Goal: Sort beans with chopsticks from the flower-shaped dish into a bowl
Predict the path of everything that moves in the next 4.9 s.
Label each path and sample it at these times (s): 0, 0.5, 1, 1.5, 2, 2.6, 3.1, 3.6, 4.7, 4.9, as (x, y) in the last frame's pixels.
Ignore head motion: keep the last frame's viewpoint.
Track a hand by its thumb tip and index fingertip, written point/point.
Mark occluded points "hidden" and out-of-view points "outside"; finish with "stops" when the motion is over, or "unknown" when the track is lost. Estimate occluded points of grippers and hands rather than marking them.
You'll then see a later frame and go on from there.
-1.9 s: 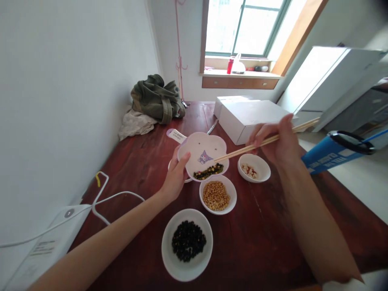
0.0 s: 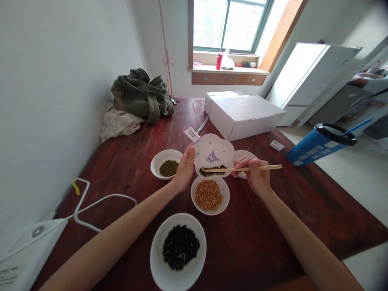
wooden chopsticks: (242, 169) (240, 171) (242, 172) (240, 173) (239, 174) (239, 175) (261, 168) (258, 171) (243, 176) (242, 176)
left hand: (194, 144)/(202, 142) (204, 166)/(211, 161) (202, 164)/(208, 161) (202, 163)/(209, 161) (201, 162)/(209, 161) (200, 162)/(208, 163) (200, 162)/(207, 161) (200, 163)/(207, 160) (200, 162)/(207, 163) (200, 162)/(208, 163)
right hand: (251, 159)/(235, 169) (250, 161)/(234, 174) (254, 161)/(236, 174) (252, 160)/(238, 176) (245, 168)/(234, 175) (243, 169)/(234, 176) (266, 159)/(253, 169) (259, 163)/(249, 174) (245, 171)/(234, 178) (245, 171)/(233, 178)

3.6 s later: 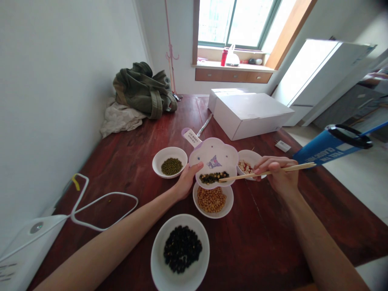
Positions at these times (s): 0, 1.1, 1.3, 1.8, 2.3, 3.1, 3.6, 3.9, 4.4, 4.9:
wooden chopsticks: (267, 173) (251, 178) (250, 178) (246, 178) (246, 177) (270, 172) (262, 173) (255, 173) (251, 177) (245, 177)
right hand: (269, 164)/(256, 175) (254, 173)/(240, 179) (254, 173)/(240, 179) (248, 172)/(236, 178) (250, 170)/(239, 178) (268, 163)/(257, 172) (261, 162)/(252, 173) (259, 161)/(249, 176) (255, 169)/(243, 179) (250, 171)/(237, 180)

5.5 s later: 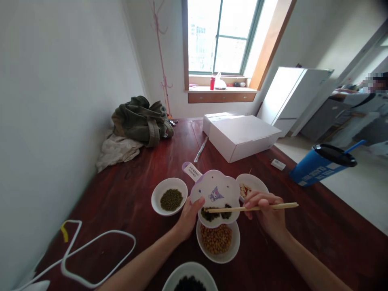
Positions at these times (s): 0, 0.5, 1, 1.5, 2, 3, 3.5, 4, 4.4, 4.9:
wooden chopsticks: (252, 209) (249, 217) (258, 208) (251, 213) (256, 212) (250, 216) (253, 216) (250, 215) (253, 218) (257, 214)
right hand: (260, 203)/(244, 210) (247, 215)/(238, 217) (258, 196)/(247, 208) (244, 201)/(240, 212) (250, 198)/(246, 213) (248, 213)/(240, 218) (260, 219)/(247, 221) (252, 215)/(242, 219) (258, 222)/(245, 223) (263, 215)/(251, 218)

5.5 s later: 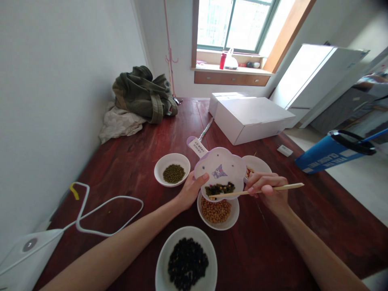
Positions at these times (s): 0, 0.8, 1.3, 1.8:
wooden chopsticks: (256, 191) (257, 190) (276, 183) (274, 187)
right hand: (265, 193)/(249, 195) (265, 192)/(250, 195) (283, 175)/(266, 183) (264, 174)/(257, 189)

